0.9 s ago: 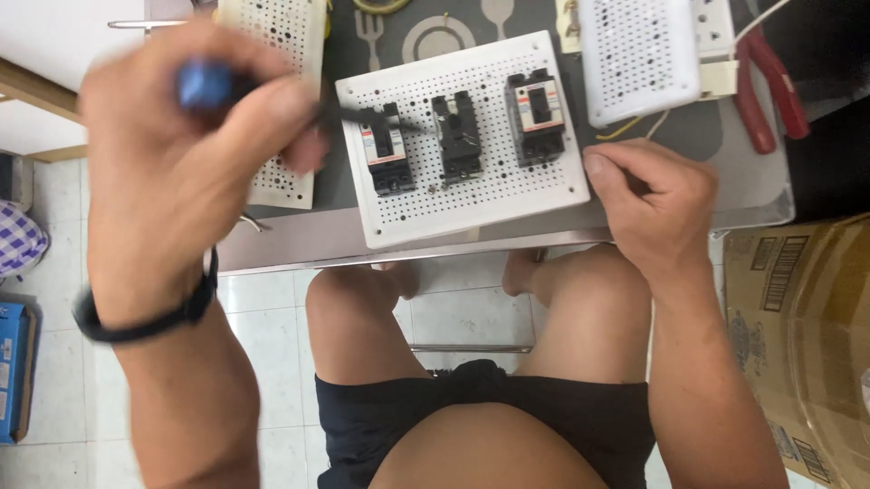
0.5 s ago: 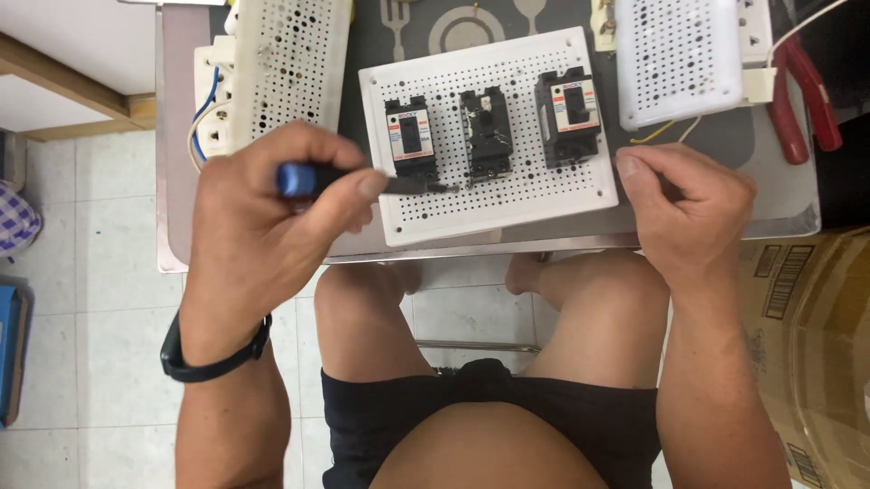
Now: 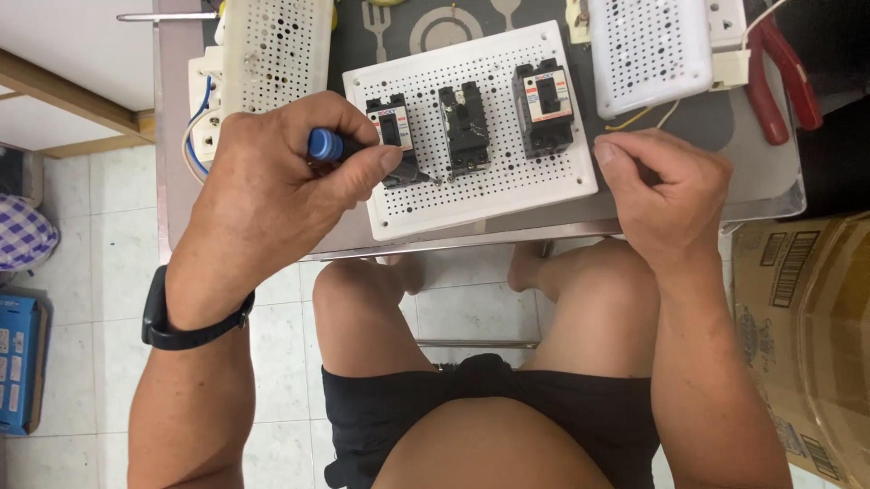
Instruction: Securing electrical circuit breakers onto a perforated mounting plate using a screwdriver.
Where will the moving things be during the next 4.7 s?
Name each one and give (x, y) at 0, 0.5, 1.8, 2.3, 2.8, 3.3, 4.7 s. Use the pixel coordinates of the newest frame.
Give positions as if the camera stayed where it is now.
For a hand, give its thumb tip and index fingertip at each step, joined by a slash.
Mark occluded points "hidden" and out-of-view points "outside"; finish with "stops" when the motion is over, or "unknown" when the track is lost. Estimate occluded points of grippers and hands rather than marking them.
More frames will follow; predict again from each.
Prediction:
blue and black screwdriver: (364, 159) (445, 166) (424, 123) (430, 133) (438, 147) (426, 139) (424, 139)
left hand: (393, 151)/(372, 155) (469, 187)/(451, 166) (456, 133)/(395, 123) (443, 134)/(457, 98) (447, 155)/(476, 112) (425, 141)/(443, 110) (448, 126)/(431, 93)
right hand: (609, 144)/(597, 143) (610, 145)/(601, 145) (617, 148)/(604, 152) stops

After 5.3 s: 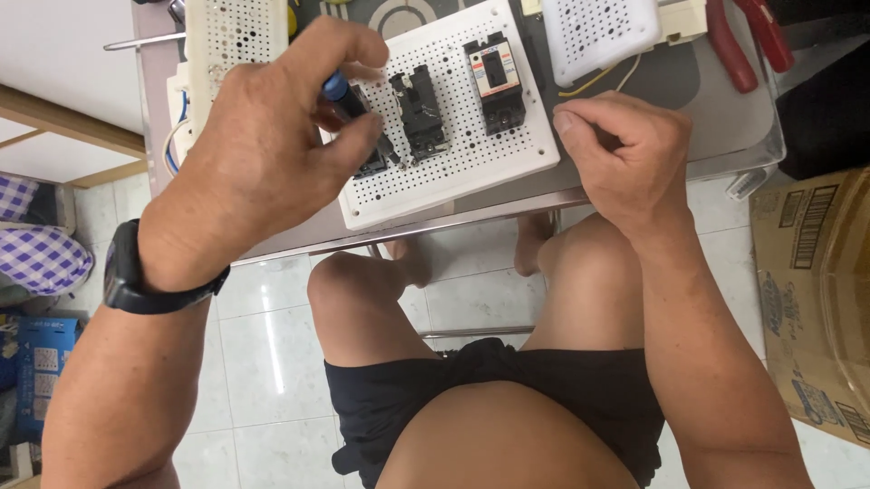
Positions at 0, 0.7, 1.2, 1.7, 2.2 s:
left hand: (363, 121)/(371, 70) (358, 124)/(379, 56) (378, 102)/(360, 53) (397, 103)/(365, 49) (363, 117)/(377, 62)

